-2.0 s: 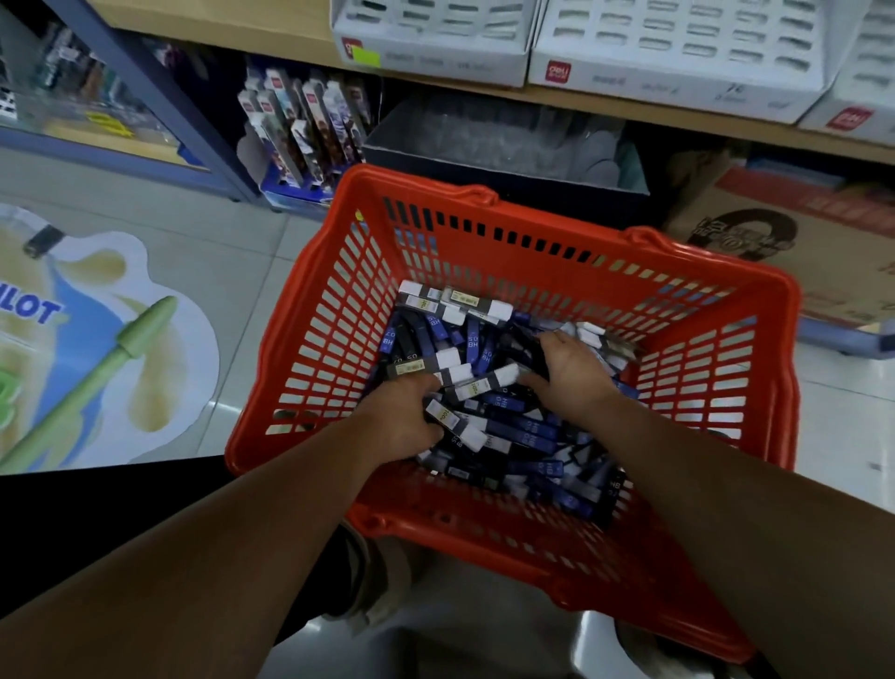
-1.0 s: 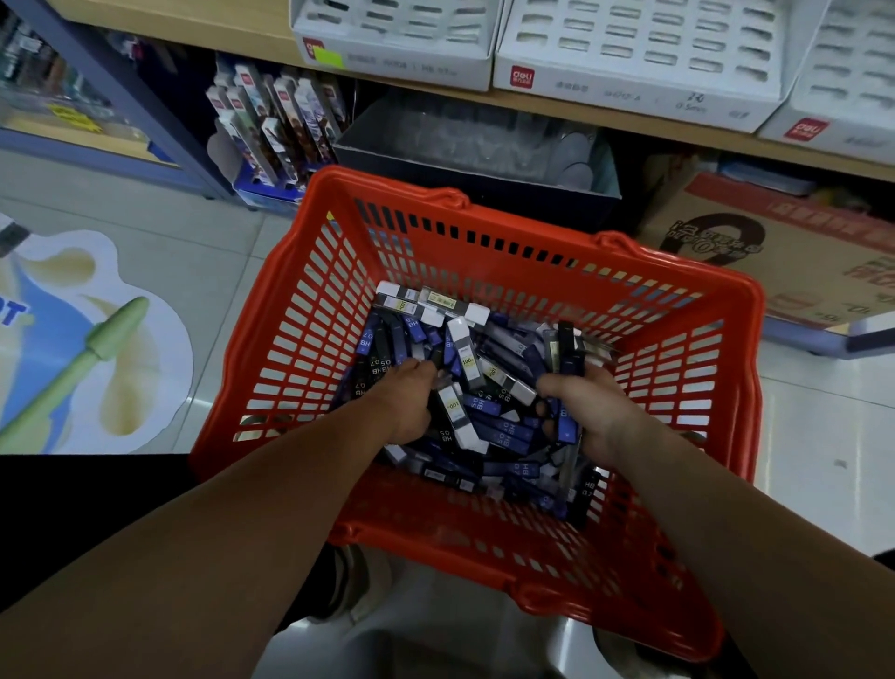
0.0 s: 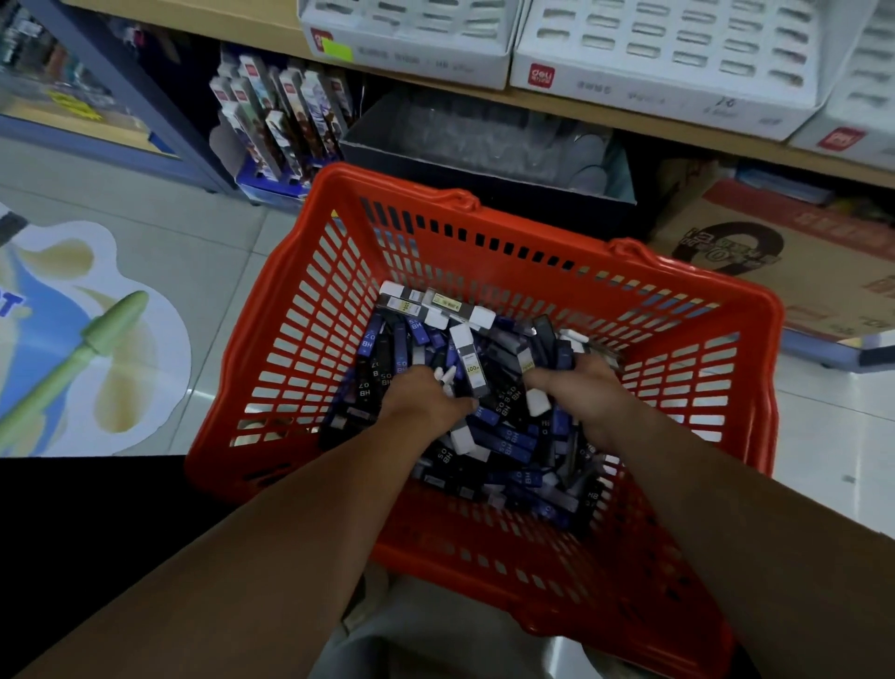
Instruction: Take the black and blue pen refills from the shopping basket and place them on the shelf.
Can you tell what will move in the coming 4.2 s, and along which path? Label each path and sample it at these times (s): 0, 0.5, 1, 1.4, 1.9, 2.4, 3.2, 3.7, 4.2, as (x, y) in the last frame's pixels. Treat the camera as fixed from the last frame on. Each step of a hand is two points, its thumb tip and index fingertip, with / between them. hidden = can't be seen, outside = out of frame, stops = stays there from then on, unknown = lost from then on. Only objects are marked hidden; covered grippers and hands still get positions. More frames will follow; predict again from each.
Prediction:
bunch of black and blue refill cases: (550, 367) (564, 364) (588, 266) outside outside outside outside outside outside
white-capped refill case: hidden hidden hidden (525, 235) outside outside outside outside hidden
white-capped refill case: hidden (434, 362) (423, 288) (370, 91) outside outside outside outside outside
left hand: (476, 398)/(436, 396) (446, 382)/(427, 383) (473, 338)/(473, 344) (556, 295)/(449, 259) outside outside outside outside outside
right hand: (524, 377)/(533, 375) (527, 369)/(529, 365) (533, 241)/(552, 220) outside outside outside outside outside outside

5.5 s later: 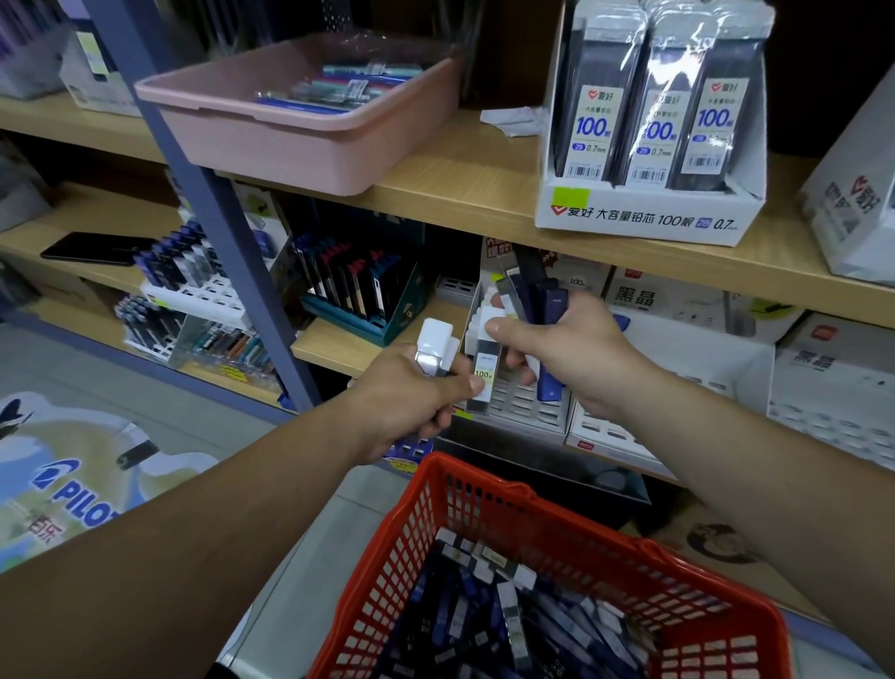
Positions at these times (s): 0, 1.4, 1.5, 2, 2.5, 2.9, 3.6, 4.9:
bunch of black and blue refill cases: (538, 319) (521, 325) (528, 321) (510, 320) (490, 335) (516, 322) (600, 305) (519, 290)
white-capped refill case: hidden (456, 350) (472, 344) (476, 374) (472, 376) stops
white-capped refill case: (434, 350) (394, 343) (403, 342) (413, 374) (418, 394) (441, 373) (532, 325) (511, 324)
left hand: (477, 380)/(466, 376) (431, 356)/(447, 351) (442, 365)/(456, 344) (425, 383)/(433, 394) (430, 390)/(434, 376) (434, 399)/(437, 380) (452, 337)/(452, 344) (437, 402)/(449, 387)
right hand: (491, 326)/(504, 321) (469, 324)/(483, 339) (477, 334)/(487, 338) (491, 344)/(490, 327) (484, 355)/(478, 334) (479, 346)/(488, 333) (561, 304)/(570, 305) (520, 306)/(511, 293)

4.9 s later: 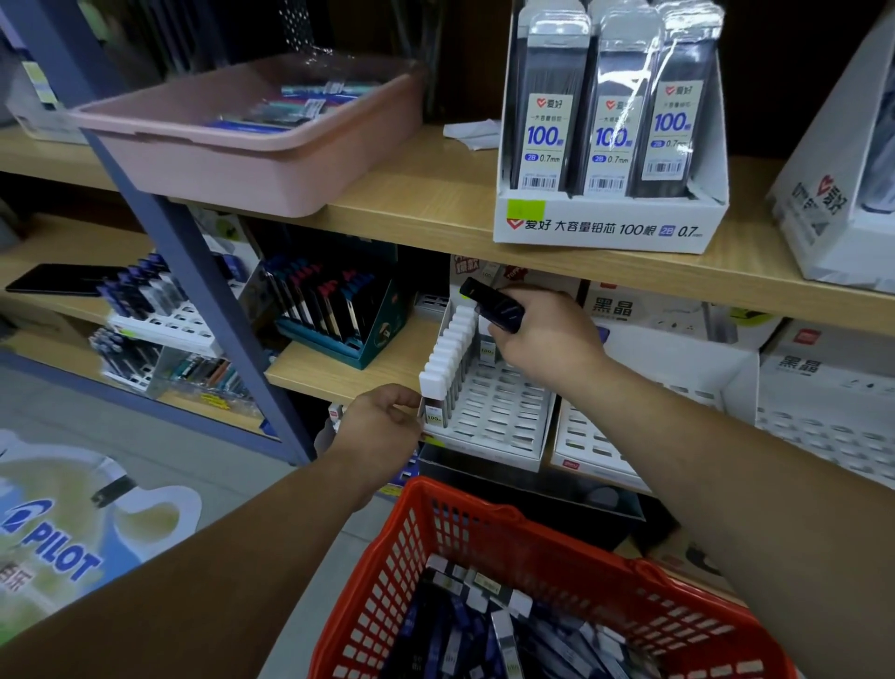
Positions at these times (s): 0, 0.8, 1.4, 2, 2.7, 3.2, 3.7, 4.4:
bunch of black and blue refill cases: (494, 305) (557, 352) (604, 362) (581, 375) (595, 388) (606, 384) (622, 365) (591, 360)
white-capped refill case: hidden (533, 369) (476, 357) (507, 347) (485, 340) (487, 351) (489, 354) hidden
white-capped refill case: hidden hidden hidden hidden (557, 379) (563, 380) (549, 359) (530, 353)
left hand: (415, 425)/(426, 409) (472, 395)/(469, 395) (488, 363)/(483, 350) (490, 326)/(480, 320) (472, 319)/(483, 310) (479, 330)/(492, 321) (475, 328)/(493, 320) (512, 368)/(513, 348)
right hand: (495, 322)/(486, 309) (507, 316)/(500, 333) (563, 341)/(562, 341) (530, 368)/(540, 363) (552, 398)/(550, 399) (568, 396)/(557, 373) (570, 366)/(576, 342) (539, 348)/(537, 338)

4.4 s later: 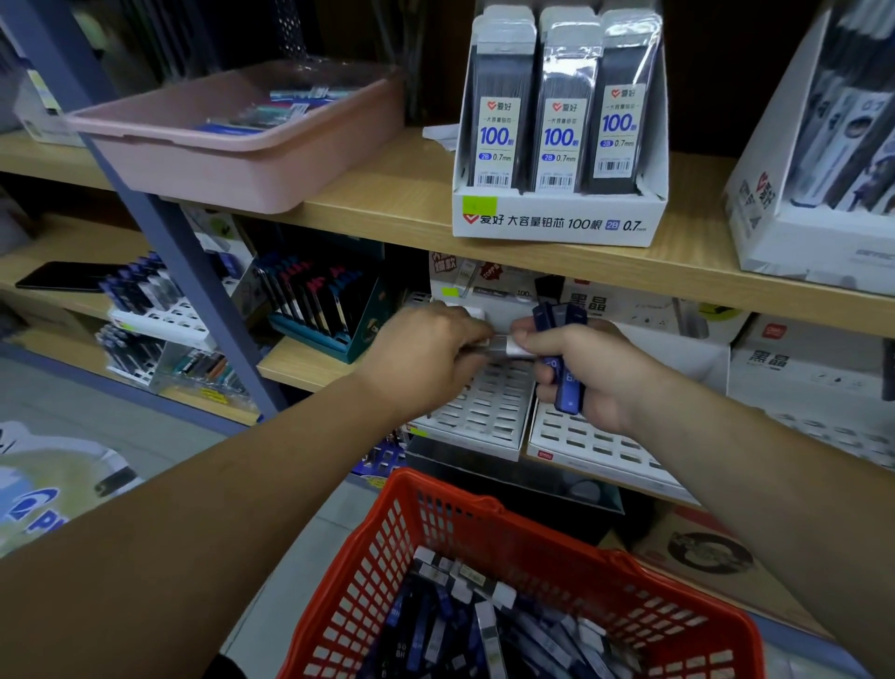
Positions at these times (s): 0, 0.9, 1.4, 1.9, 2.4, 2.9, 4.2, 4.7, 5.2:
bunch of black and blue refill cases: (561, 353) (486, 310) (480, 318) (554, 353) (638, 366) (649, 378) (653, 382) (651, 399) (677, 379)
white-capped refill case: (503, 346) (465, 347) (463, 352) hidden hidden hidden (473, 343) stops
blue refill case: hidden hidden hidden (533, 353) (541, 346) (555, 349) (569, 348) stops
black refill case: hidden hidden hidden hidden hidden hidden (646, 358) (631, 374) (650, 351)
black refill case: hidden hidden hidden hidden hidden hidden (616, 370) (595, 386) (608, 385)
blue refill case: hidden hidden hidden (564, 367) (647, 389) (669, 405) (683, 411) (678, 416) (703, 397)
left hand: (486, 360)/(488, 341) (436, 353)/(438, 327) (436, 355)/(439, 326) (495, 367)/(486, 376) (518, 364)/(526, 362) (538, 333)/(551, 329) (560, 326)/(573, 323) (557, 346)/(570, 341) (601, 389)/(595, 387)
right hand: (511, 341)/(511, 331) (469, 330)/(473, 316) (464, 338)/(468, 325) (529, 291)/(513, 308) (598, 327)/(590, 353) (627, 384)/(619, 386) (638, 378)/(630, 376) (633, 401)/(619, 393) (654, 388)/(630, 375)

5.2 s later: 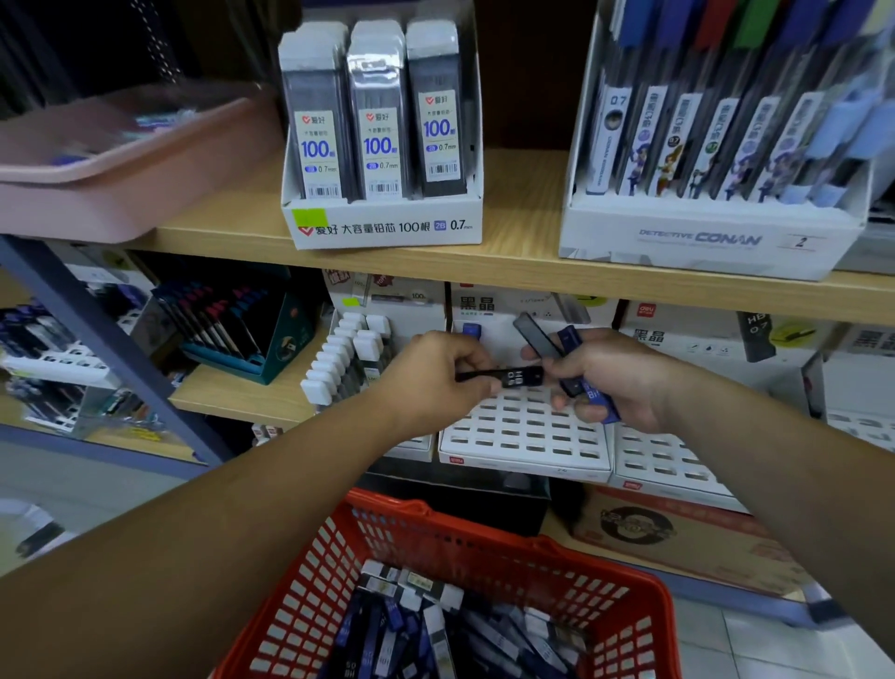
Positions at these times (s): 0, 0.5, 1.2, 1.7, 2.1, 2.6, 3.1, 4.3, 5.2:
black refill case: (540, 340) (506, 353) (499, 363) (530, 326) (498, 344) (492, 341) (494, 333) stops
black refill case: (503, 377) (520, 369) (480, 362) (454, 357) (464, 361) (456, 366) (486, 368) (490, 347) (490, 347)
blue refill case: (590, 378) (587, 367) (571, 360) (592, 306) (528, 324) (523, 313) (542, 321) (526, 365) (470, 367)
left hand: (494, 382)/(489, 380) (488, 373)/(477, 371) (491, 389)/(472, 395) (446, 377)/(436, 380) (451, 382)/(441, 386) (436, 398)/(440, 389) (456, 387)/(463, 376) (471, 401)/(463, 384) (433, 383)/(432, 367)
right hand: (547, 375)/(526, 365) (538, 383)/(522, 370) (516, 341)/(516, 341) (556, 313)/(562, 316) (525, 338)/(506, 331) (501, 325)/(495, 315) (495, 336)/(501, 326) (510, 310)/(482, 329) (475, 380)/(465, 363)

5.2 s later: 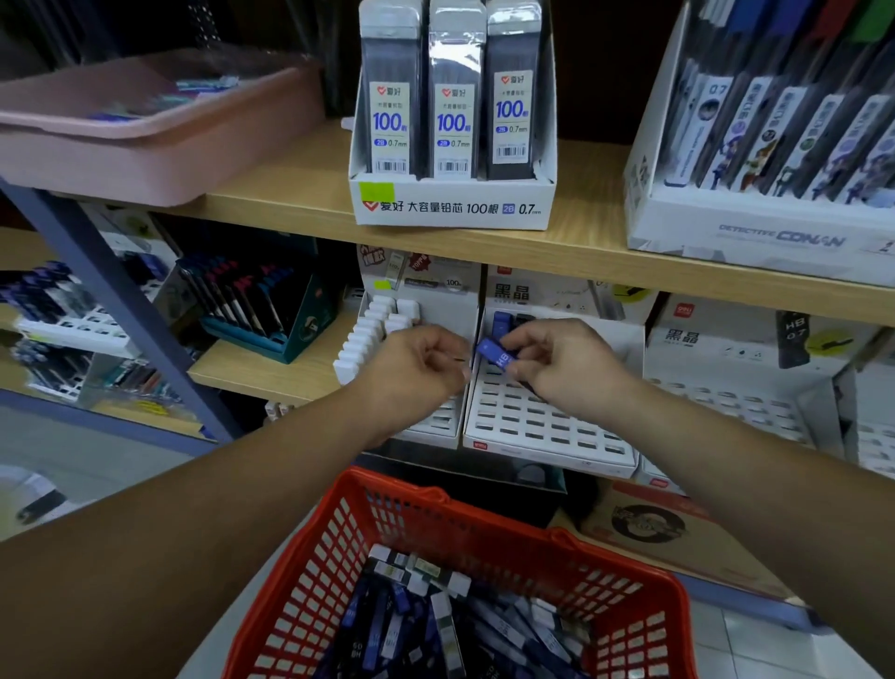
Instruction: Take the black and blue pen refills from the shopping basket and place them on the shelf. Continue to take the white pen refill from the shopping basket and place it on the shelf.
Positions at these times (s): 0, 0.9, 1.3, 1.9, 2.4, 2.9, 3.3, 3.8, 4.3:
handful of white-capped refill cases: hidden hidden hidden hidden hidden hidden (430, 580) (445, 601) (429, 623)
left hand: (466, 371)/(466, 354) (479, 421)/(461, 394) (473, 420)/(458, 392) outside/(419, 664) outside (405, 623)/(414, 566) (405, 627)/(419, 553) (407, 636)/(433, 574) (415, 678)/(412, 619)
right hand: (507, 370)/(500, 352) (500, 356)/(503, 345) (490, 354)/(508, 357) outside outside/(457, 660) (512, 650)/(539, 605) (514, 654)/(544, 613) (534, 639)/(546, 623) (525, 651)/(530, 645)

